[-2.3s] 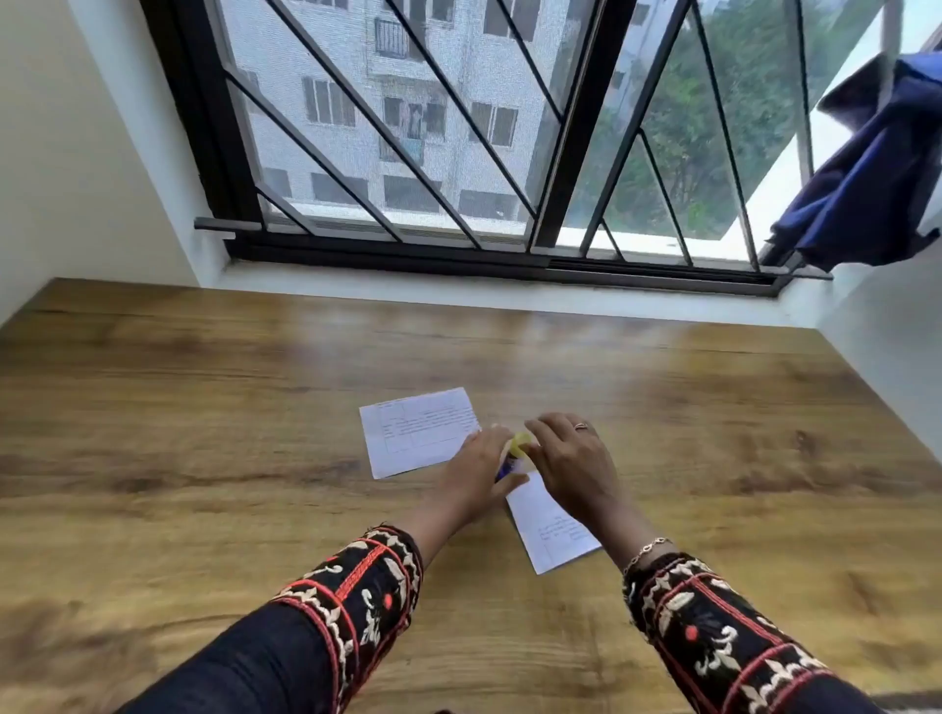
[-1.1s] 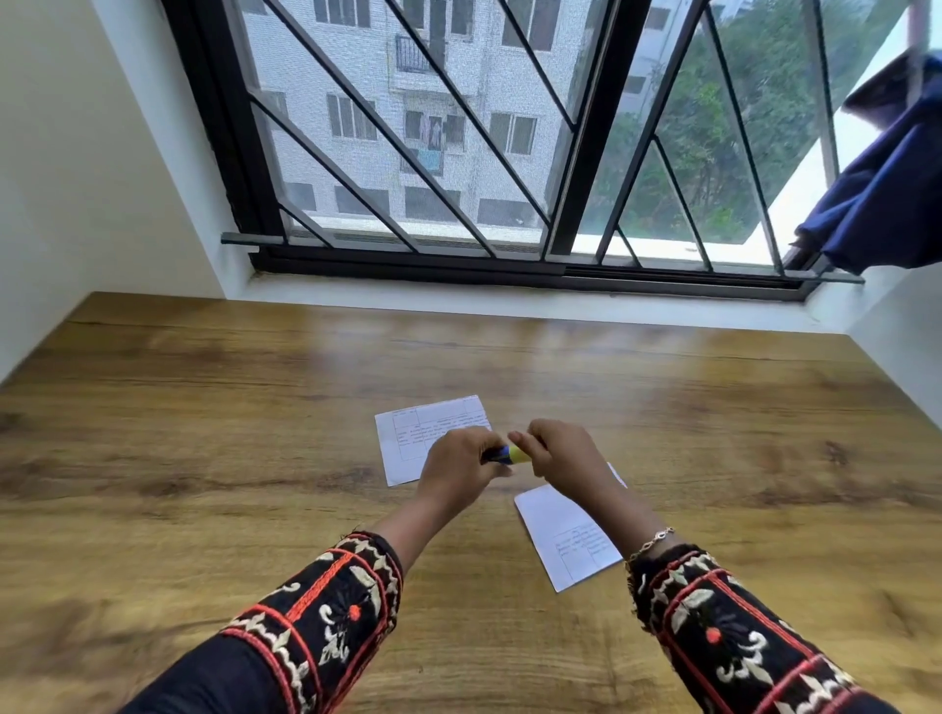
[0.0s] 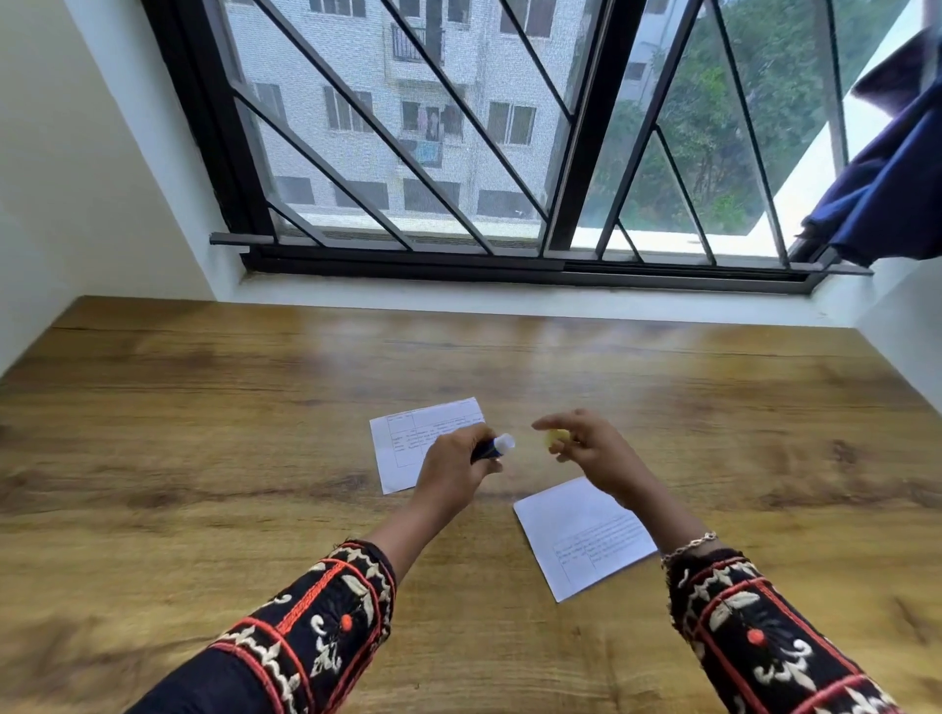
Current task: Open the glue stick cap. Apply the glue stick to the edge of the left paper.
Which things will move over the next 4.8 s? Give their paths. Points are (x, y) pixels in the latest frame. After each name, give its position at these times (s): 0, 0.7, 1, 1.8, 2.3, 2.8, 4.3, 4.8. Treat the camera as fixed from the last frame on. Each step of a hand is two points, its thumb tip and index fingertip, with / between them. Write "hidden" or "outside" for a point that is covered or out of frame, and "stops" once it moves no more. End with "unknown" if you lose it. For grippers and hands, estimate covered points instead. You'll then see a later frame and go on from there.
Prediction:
blue glue stick: (492, 448) (491, 439) (493, 437) (517, 431) (534, 457) (531, 459) stops
left hand: (501, 463)/(494, 451) (503, 454)/(487, 443) (505, 453)/(488, 440) (534, 440)/(510, 430) (545, 456)/(526, 452) (541, 464)/(526, 457) (541, 458)/(540, 444) (536, 459)/(533, 444)
right hand: (552, 446)/(534, 428) (569, 452)/(559, 434) (569, 463)/(555, 432) (524, 450)/(513, 444) (530, 445)/(516, 462) (528, 451)/(520, 459) (539, 460)/(516, 458) (534, 450)/(505, 466)

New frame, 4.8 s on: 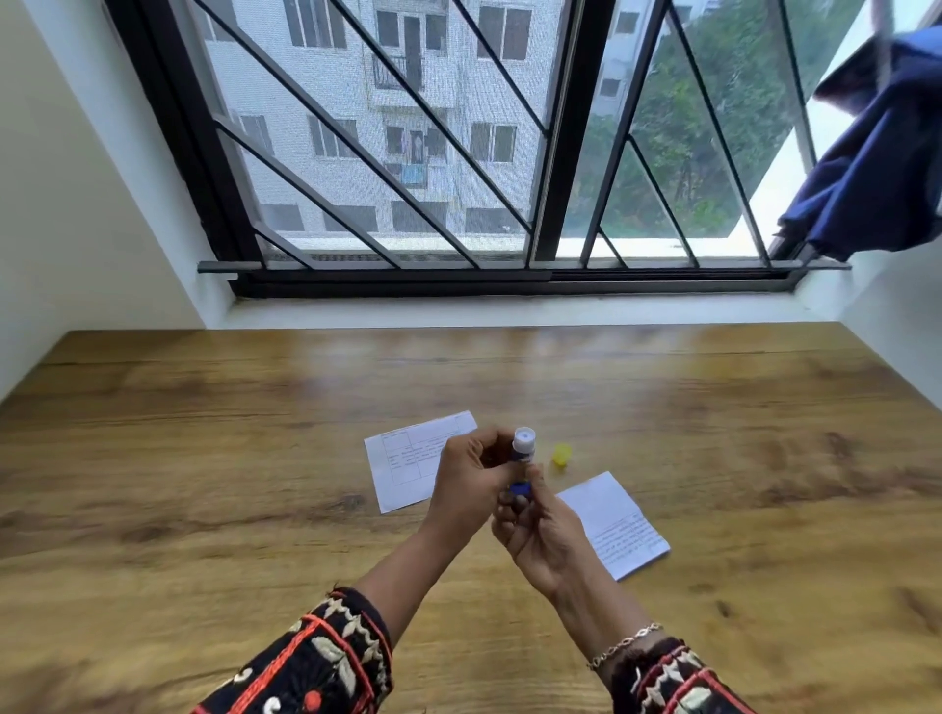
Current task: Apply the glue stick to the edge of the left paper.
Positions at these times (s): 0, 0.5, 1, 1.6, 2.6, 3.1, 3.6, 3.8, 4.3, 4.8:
blue glue stick: (523, 462) (521, 459) (517, 454) (554, 428) (482, 424) (386, 442) (373, 451) (372, 452) (403, 445) (442, 435)
white handwritten paper: (422, 459) (422, 459) (422, 459) (429, 458) (433, 498) stops
left hand: (531, 467)/(527, 452) (530, 465)/(532, 442) (523, 459)/(531, 436) (490, 459)/(461, 432) (440, 506)/(448, 495) (436, 512)/(445, 488) (436, 515)/(445, 493) (434, 515)/(444, 492) (438, 513)/(446, 479) (443, 516)/(451, 476)
right hand: (530, 459)/(501, 476) (531, 459)/(510, 480) (523, 449)/(499, 471) (573, 436)/(537, 436) (485, 413)/(475, 424) (380, 451)/(377, 445) (369, 463)/(364, 456) (369, 465)/(365, 457) (399, 457)/(394, 451) (440, 443)/(435, 439)

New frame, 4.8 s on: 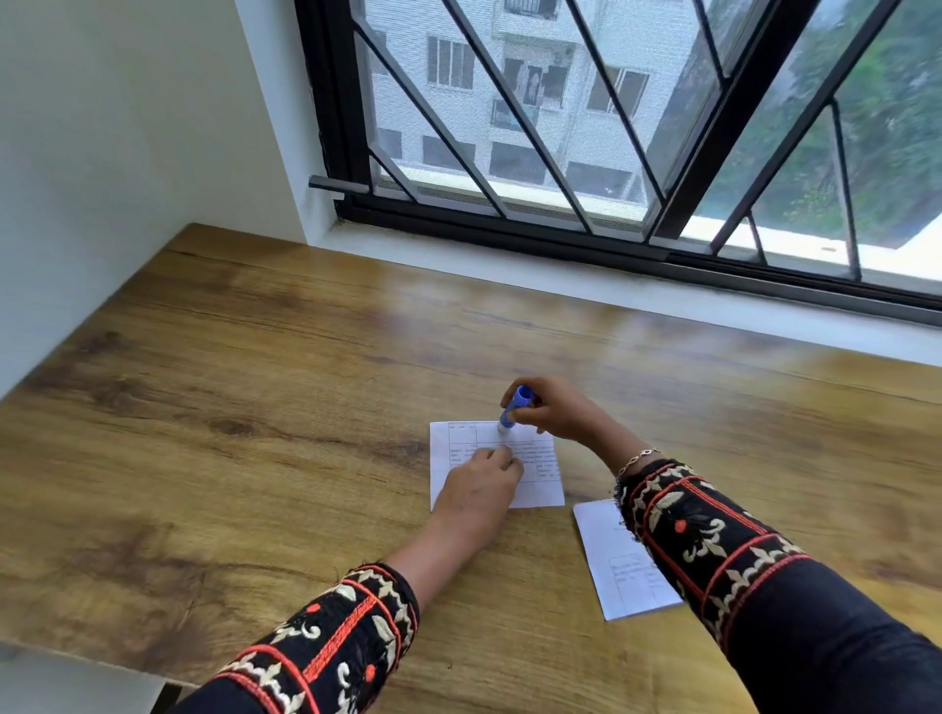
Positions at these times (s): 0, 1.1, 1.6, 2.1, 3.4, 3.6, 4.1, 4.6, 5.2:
blue glue stick: (517, 405) (556, 402) (556, 414) (561, 452) (595, 459) (595, 455) (595, 456) (559, 418) (511, 385)
white handwritten paper: (495, 464) (494, 463) (493, 463) (494, 464) (495, 466) (495, 466) (472, 468) stops
left hand: (500, 486)/(516, 448) (505, 477)/(515, 454) (504, 478)/(511, 462) (507, 481)/(513, 458) (477, 460)/(516, 452) (477, 462)/(516, 447) (496, 468)/(469, 441) (473, 472)/(484, 433) (469, 477)/(483, 438)
right hand: (513, 413)/(508, 407) (549, 413)/(549, 407) (550, 427)/(553, 423) (553, 462)/(557, 456) (587, 454)/(583, 455) (587, 451)/(583, 452) (588, 449)/(583, 451) (546, 412)/(547, 413) (502, 397)/(502, 388)

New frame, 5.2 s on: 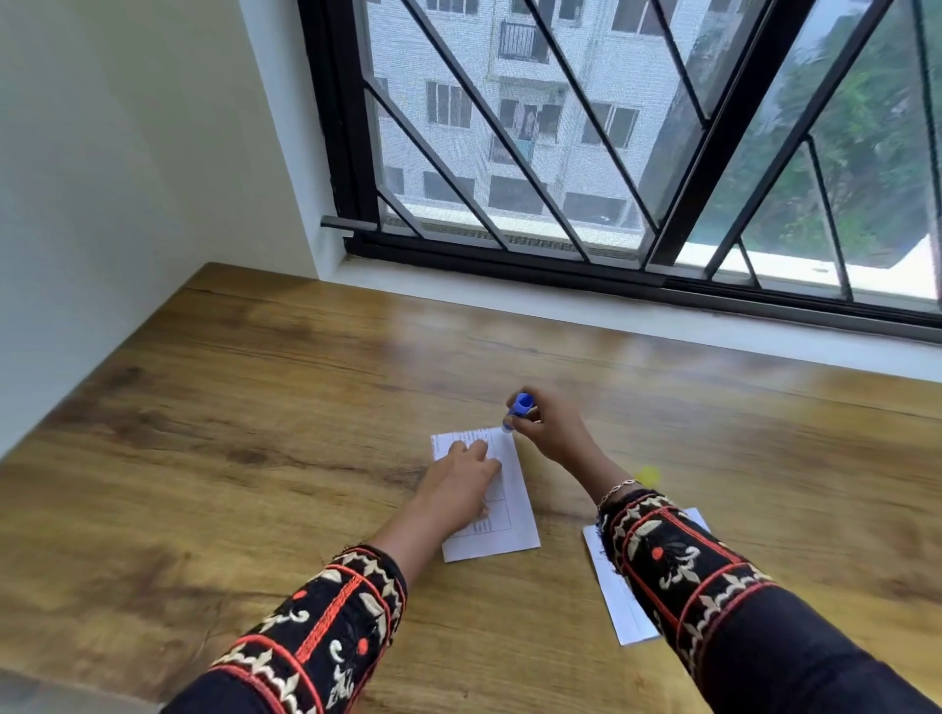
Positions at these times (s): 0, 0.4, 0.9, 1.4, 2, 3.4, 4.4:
blue glue stick: (518, 409) (515, 410) (516, 421) (523, 446) (535, 499) (563, 453) (544, 467)
right hand: (509, 421)/(510, 412) (505, 424)/(507, 412) (506, 434)/(512, 424) (512, 461)/(517, 449) (522, 510)/(527, 498) (551, 456)/(554, 450) (532, 479)/(540, 471)

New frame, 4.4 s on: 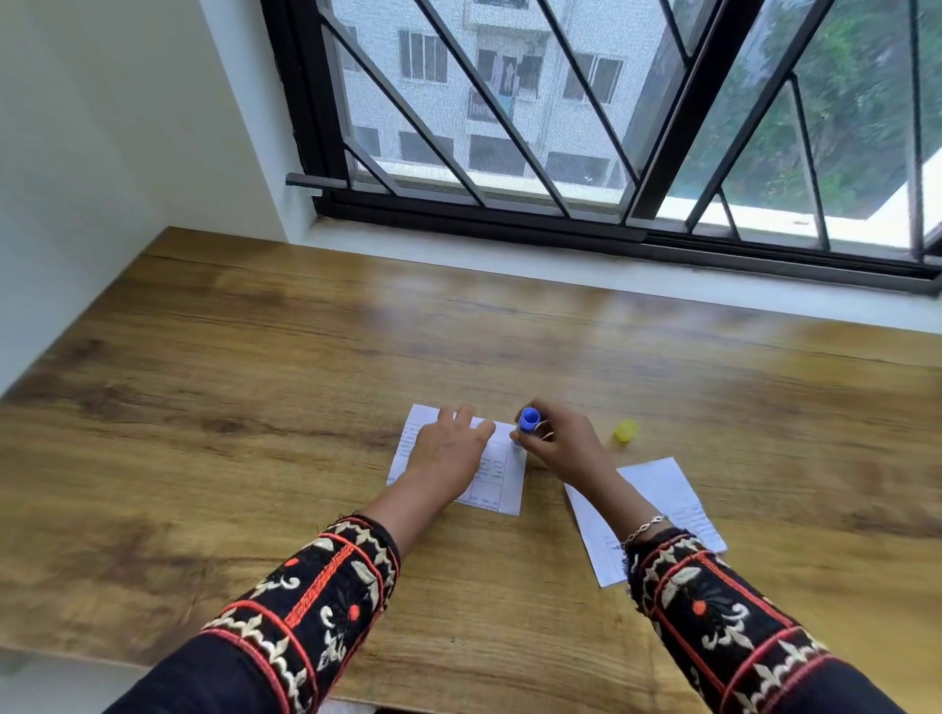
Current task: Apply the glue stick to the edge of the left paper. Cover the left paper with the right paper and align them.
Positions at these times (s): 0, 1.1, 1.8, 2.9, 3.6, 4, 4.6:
blue glue stick: (525, 424) (517, 482) (554, 504) (709, 420) (680, 421) stops
white handwritten paper with blank back: (645, 520) (645, 520) (645, 520) (645, 520) (645, 520) (637, 519) (641, 494)
right hand: (514, 436)/(522, 428) (502, 494)/(507, 483) (546, 519)/(554, 504) (677, 433)/(699, 418) (674, 448)/(685, 430) (662, 491)/(679, 465) (671, 468)/(692, 468)

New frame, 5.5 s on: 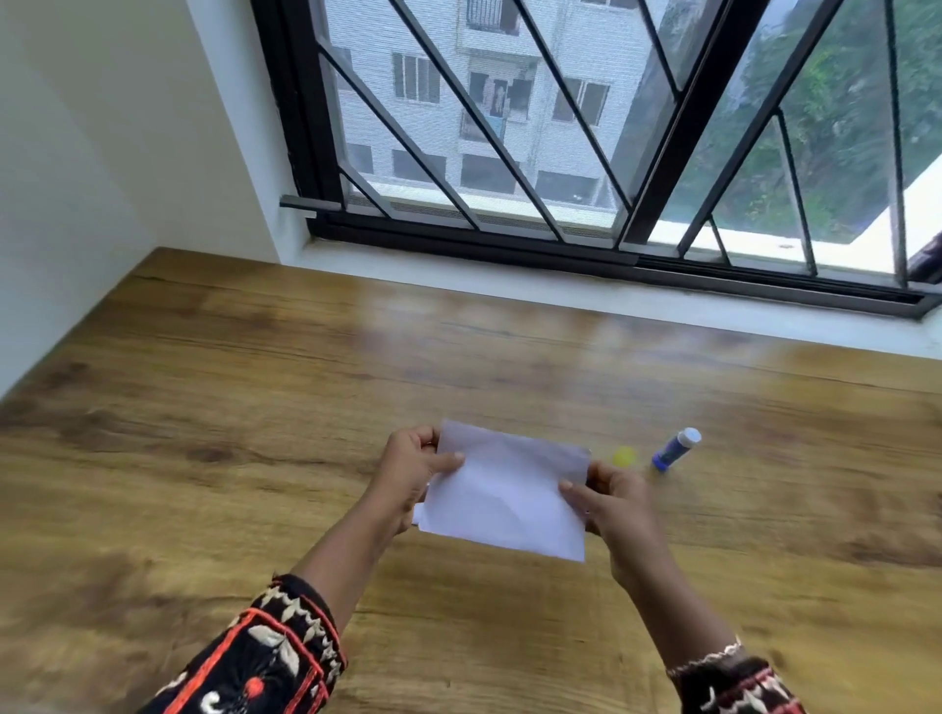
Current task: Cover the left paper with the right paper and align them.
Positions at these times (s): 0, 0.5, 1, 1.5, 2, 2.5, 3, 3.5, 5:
white handwritten paper: (419, 515) (438, 483) (430, 475) (498, 414) hidden hidden hidden hidden hidden
white handwritten paper with blank back: (505, 490) (516, 483) (516, 491) (502, 475) (518, 467) (520, 468) (521, 462) (527, 459) (529, 469)
left hand: (464, 454)/(467, 444) (431, 461)/(390, 443) (418, 453)/(396, 437) (446, 447)/(453, 432) (454, 451)/(464, 431) (461, 451)/(469, 427) (462, 449)/(470, 427) (457, 417)/(475, 424) (462, 417)/(458, 416)
right hand: (561, 478)/(551, 474) (563, 482)/(558, 468) (569, 481)/(561, 470) (559, 456)/(556, 454) (573, 444)/(576, 440) (573, 443)/(579, 428) (575, 441)/(576, 434) (580, 440)/(582, 436) (580, 442)/(584, 433)

